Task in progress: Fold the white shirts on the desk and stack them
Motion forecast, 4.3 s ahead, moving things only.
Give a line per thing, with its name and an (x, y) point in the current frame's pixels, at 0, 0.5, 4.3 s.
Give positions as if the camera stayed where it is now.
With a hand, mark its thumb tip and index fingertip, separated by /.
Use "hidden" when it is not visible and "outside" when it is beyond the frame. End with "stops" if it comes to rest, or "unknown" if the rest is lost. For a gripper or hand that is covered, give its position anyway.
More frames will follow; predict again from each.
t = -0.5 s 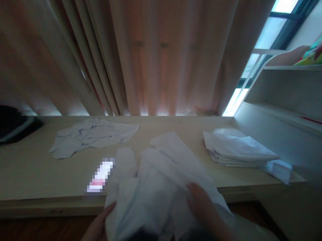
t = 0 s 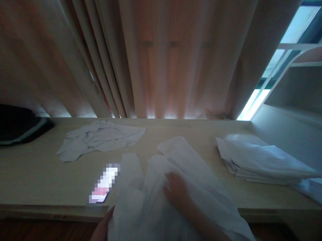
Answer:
white long-sleeved collared shirt: (169, 197) (174, 198) (174, 211)
left hand: (118, 203)/(121, 198) (104, 196)/(121, 186) unknown
right hand: (167, 186)/(166, 175) (181, 172)/(180, 174) outside

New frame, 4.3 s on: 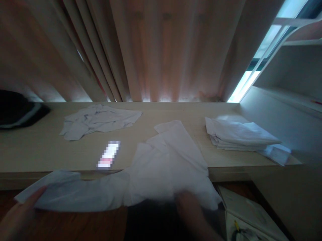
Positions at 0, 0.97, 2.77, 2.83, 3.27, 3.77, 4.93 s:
white long-sleeved collared shirt: (166, 171) (168, 175) (158, 176) (157, 177) (167, 171) (168, 167) (170, 132)
right hand: (182, 201)/(177, 202) (194, 206)/(190, 209) (150, 143)/(149, 141) (151, 140)/(151, 140) (161, 127)/(163, 131) (173, 131)/(175, 135) (204, 133)/(201, 115)

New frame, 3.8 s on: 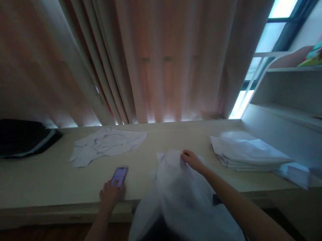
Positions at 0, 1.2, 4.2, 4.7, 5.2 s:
white long-sleeved collared shirt: (181, 197) (183, 164) (174, 174) (170, 153) (168, 159)
left hand: (122, 183)/(119, 180) (146, 129)/(152, 126) unknown
right hand: (182, 155)/(184, 159) (214, 163)/(208, 144) (293, 133)/(302, 137) (201, 133)/(203, 135) (181, 140)/(180, 138)

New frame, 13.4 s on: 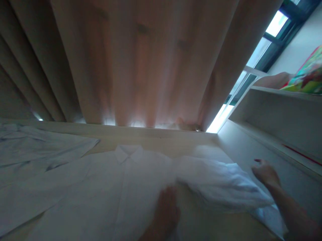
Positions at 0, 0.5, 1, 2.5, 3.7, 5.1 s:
white long-sleeved collared shirt: (121, 201) (121, 201) (121, 201) (121, 201) (122, 199) (118, 211)
left hand: (175, 206)/(175, 190) (146, 188)/(143, 176) (146, 189)/(142, 177) (146, 190)/(141, 176) (158, 194)/(160, 180) (157, 176)/(160, 180)

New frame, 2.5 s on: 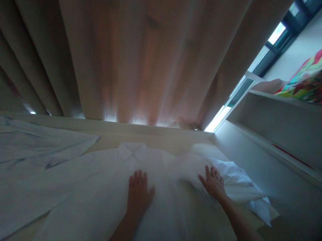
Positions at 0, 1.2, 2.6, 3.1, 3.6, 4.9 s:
white long-sleeved collared shirt: (126, 199) (128, 196) (125, 207) (126, 216) outside outside
left hand: (151, 187)/(146, 174) (163, 191)/(164, 177) (163, 173)/(165, 177) (160, 185)/(161, 192) outside outside
right hand: (200, 175)/(207, 167) (245, 178)/(250, 184) unknown

